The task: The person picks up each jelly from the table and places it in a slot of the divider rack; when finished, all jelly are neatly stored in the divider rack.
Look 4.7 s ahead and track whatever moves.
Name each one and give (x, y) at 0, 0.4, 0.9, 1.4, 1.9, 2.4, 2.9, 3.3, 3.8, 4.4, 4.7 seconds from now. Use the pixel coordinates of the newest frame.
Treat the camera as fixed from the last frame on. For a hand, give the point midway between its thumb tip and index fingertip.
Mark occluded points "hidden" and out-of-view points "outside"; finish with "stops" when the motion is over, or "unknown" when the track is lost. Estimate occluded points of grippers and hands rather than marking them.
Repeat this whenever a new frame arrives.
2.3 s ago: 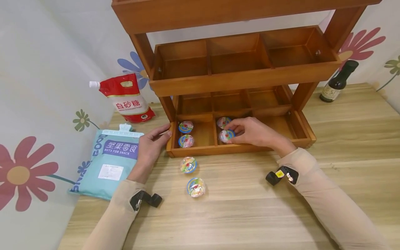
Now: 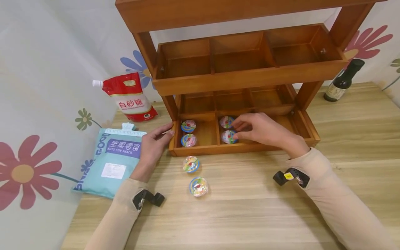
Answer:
yellow jelly cup with blue-rimmed lid: (199, 187) (199, 187) (199, 187) (199, 187) (199, 187) (198, 187) (199, 186) (202, 179) (228, 145) (264, 115) (267, 114)
right hand: (228, 132) (224, 135) (212, 151) (199, 169) (193, 181) (192, 186) (193, 184) (196, 178) (222, 147) (257, 116) (261, 115)

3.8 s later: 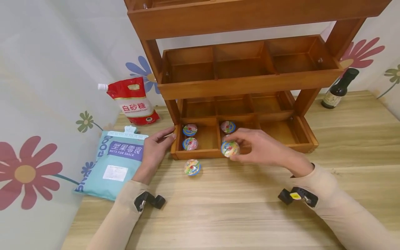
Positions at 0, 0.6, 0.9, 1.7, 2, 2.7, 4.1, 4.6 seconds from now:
yellow jelly cup with blue-rimmed lid: (230, 149) (264, 119) (267, 119) (267, 123) stops
right hand: (224, 150) (258, 121) (261, 120) (260, 123) (259, 124) (261, 124) (215, 152) (194, 164)

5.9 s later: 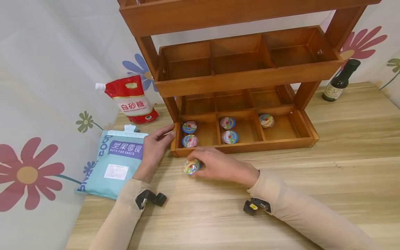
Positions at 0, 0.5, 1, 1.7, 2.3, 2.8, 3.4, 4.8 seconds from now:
yellow jelly cup with blue-rimmed lid: (192, 167) (193, 167) (199, 165) (233, 143) (256, 127) (269, 122) (276, 125) (272, 131)
right hand: (187, 167) (187, 167) (192, 165) (227, 144) (249, 129) (262, 124) (268, 126) (265, 131)

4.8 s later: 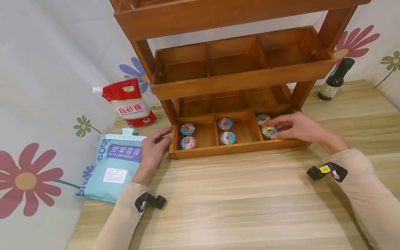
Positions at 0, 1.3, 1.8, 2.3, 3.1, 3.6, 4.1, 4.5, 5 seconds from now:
right hand: (263, 131) (267, 132) (271, 132) (272, 132) (272, 129) (272, 129) (270, 130) (269, 130) (265, 132)

